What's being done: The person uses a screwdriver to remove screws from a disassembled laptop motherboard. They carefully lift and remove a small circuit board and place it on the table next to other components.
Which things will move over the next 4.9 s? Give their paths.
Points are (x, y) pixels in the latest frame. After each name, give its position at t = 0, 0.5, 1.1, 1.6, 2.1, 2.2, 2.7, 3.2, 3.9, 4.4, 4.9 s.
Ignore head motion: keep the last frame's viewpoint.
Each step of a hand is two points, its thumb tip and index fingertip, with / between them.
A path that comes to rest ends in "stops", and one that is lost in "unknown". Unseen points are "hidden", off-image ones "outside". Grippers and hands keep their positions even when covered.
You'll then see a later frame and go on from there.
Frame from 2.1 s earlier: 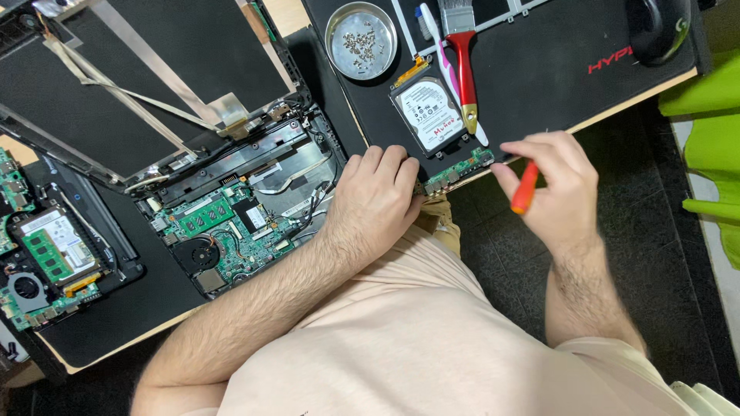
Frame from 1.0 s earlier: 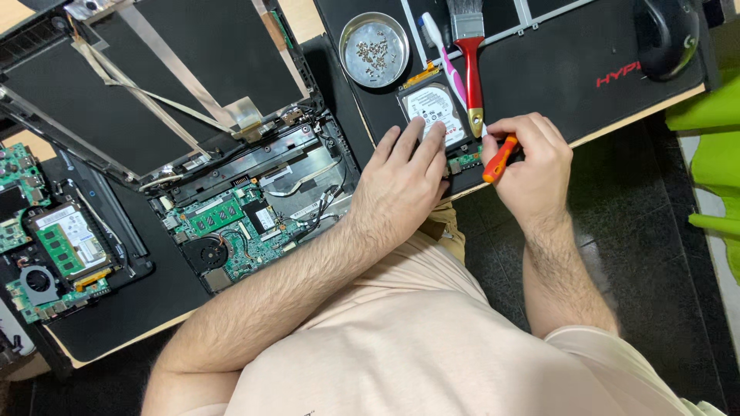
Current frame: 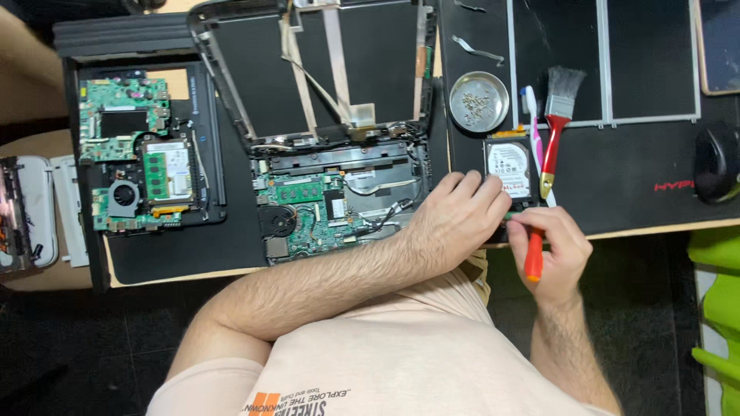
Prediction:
red and orange screwdriver: (534, 252) (540, 245) (565, 251) (537, 282) (422, 216) (409, 192) (341, 148) (351, 181) (344, 181) (350, 176) (361, 158)
green L-shaped port circuit board: (510, 217) (514, 217) (527, 207) (502, 212) stops
left hand: (493, 207)/(493, 199) (493, 214)/(492, 208) (493, 204)/(491, 198) (420, 275)/(397, 276) (295, 238)/(282, 253) (288, 225)/(280, 229) (321, 214)/(309, 200) (329, 215)/(323, 194) stops
right hand: (511, 218)/(513, 220) (526, 211)/(530, 210) (555, 217)/(577, 216) (511, 247)/(499, 243) (391, 217)/(423, 170) (378, 203)/(417, 157) (337, 162)/(321, 125) (351, 185)/(347, 172) (351, 189)/(347, 172) (351, 185)/(352, 173) (345, 173)/(348, 182)

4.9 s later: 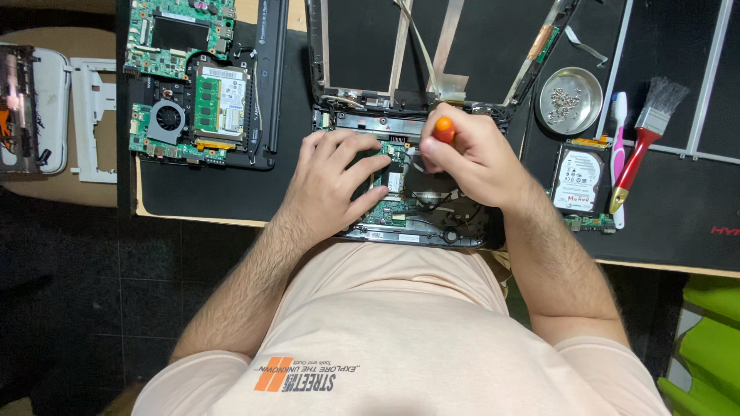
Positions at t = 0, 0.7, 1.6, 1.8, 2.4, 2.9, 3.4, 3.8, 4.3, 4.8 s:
red and orange screwdriver: (443, 131) (432, 147) (432, 149) (430, 151) (430, 153) (421, 163) (415, 170) (416, 163) (419, 159) (427, 163)
left hand: (387, 187)/(387, 160) (399, 199)/(390, 193) (400, 204)/(395, 204) (397, 206)/(393, 192) (405, 217)/(392, 192) (388, 198)/(384, 200) (391, 189)/(382, 197) (397, 195)/(391, 196) stops
right hand: (421, 143)/(422, 154) (411, 157)/(418, 143) (410, 157)/(414, 150) (410, 157)/(415, 152) (407, 161)/(411, 156) (404, 168)/(420, 150) (416, 170)/(414, 162) (419, 157)/(411, 153) (425, 153)/(405, 149) (413, 171)/(413, 155)

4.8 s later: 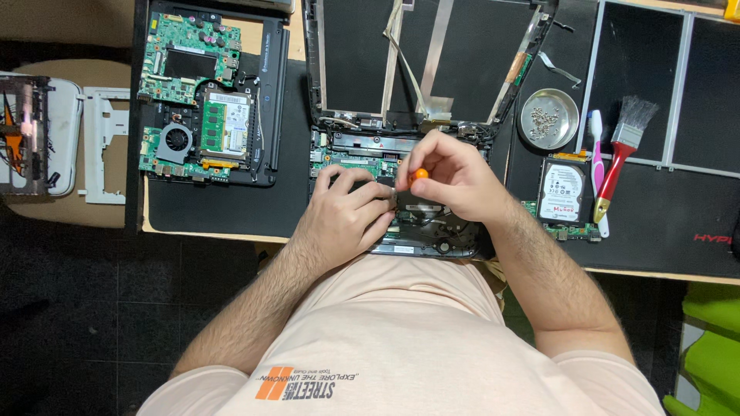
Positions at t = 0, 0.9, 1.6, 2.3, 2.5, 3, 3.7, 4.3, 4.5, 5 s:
red and orange screwdriver: (417, 178) (409, 169) (407, 162) (465, 149) (576, 143) (624, 110) (436, 166) (457, 163) (449, 168) (432, 193)
left hand: (393, 208)/(386, 209) (394, 209)/(385, 210) (393, 208)/(388, 208) (391, 210)/(391, 209) (393, 209)/(392, 206) (393, 210)/(391, 208) (391, 211)/(388, 197) (394, 229)/(393, 199) (394, 228)/(395, 198) (391, 221)/(399, 208)
right hand: (405, 185)/(404, 170) (409, 178)/(398, 150) (417, 154)/(393, 146) (483, 142)/(466, 128) (532, 144)/(535, 136) (593, 109)/(597, 111) (402, 196)/(426, 187) (415, 198)/(439, 187) (409, 204)/(435, 189) (406, 216)/(427, 208)

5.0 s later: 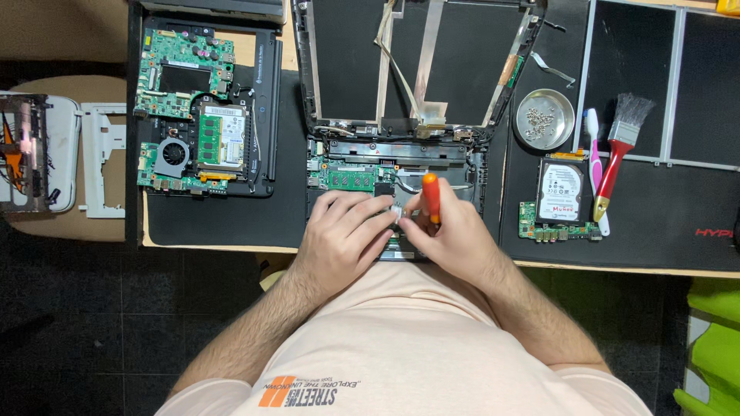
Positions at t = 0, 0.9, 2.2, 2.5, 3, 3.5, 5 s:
red and orange screwdriver: (431, 198) (457, 263) (573, 217) (540, 223) (476, 199) (400, 158) (403, 166)
small wireless card with white label: (395, 213) (427, 236) (549, 204) (554, 206) (564, 209) stops
left hand: (391, 228)/(399, 214) (413, 241)/(412, 211) (392, 244)/(389, 245) (349, 221)/(336, 238) (310, 200)/(319, 190) (325, 177)/(328, 172) (317, 176)/(326, 173)
right hand: (406, 221)/(426, 213) (432, 246)/(462, 258) (549, 211)/(555, 202) (501, 216)/(520, 242) (450, 208)/(452, 220) (381, 166)/(394, 152) (381, 170)/(393, 160)

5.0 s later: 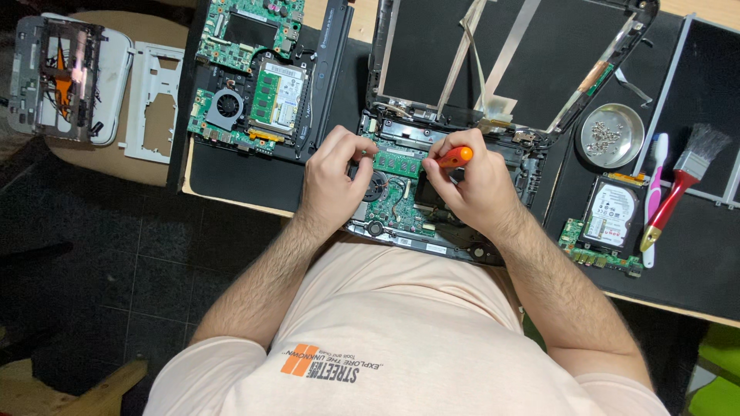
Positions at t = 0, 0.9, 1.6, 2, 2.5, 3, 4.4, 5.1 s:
red and orange screwdriver: (454, 157) (457, 157) (445, 171) (458, 181) (467, 221) (663, 263) (635, 259) (553, 236)
green RAM module: (398, 163) (399, 160) (400, 161) (397, 170) (417, 191) (628, 217) (617, 219) (616, 216)
left hand: (364, 152)/(374, 151) (364, 155)/(370, 153) (381, 164)/(370, 162) (379, 173)/(368, 172) (395, 194)/(384, 189) (386, 180)/(380, 190) (395, 186)/(390, 194) (385, 178)/(372, 194)
right hand: (430, 158)/(446, 150) (432, 158)/(447, 151) (422, 180)/(439, 171) (416, 185)/(448, 187) (434, 198)/(461, 215) (618, 231)/(645, 262) (617, 235)/(628, 256) (522, 218)/(545, 240)

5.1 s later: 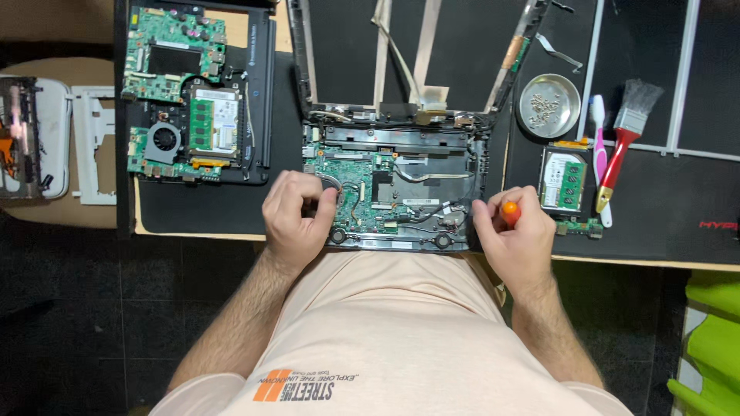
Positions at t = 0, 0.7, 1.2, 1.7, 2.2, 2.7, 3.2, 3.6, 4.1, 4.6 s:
red and orange screwdriver: (510, 213) (509, 204) (527, 199) (367, 132) (344, 121) (339, 144) (339, 135) (346, 112) (341, 117) (339, 119)
left hand: (332, 185)/(323, 202) (308, 177)/(294, 162) (322, 172)/(303, 130) (320, 157)/(293, 99) (323, 156)/(296, 98) (326, 157)/(299, 100) (324, 153)/(304, 105) (322, 148)/(302, 103) stops
right hand: (479, 199)/(503, 217) (483, 198)/(498, 207) (492, 193)/(512, 199) (349, 146)/(355, 126) (328, 131)/(339, 110) (325, 147)/(331, 133) (325, 138)/(331, 124) (327, 120)/(340, 102) (324, 127)/(339, 102) (323, 124)/(333, 110)

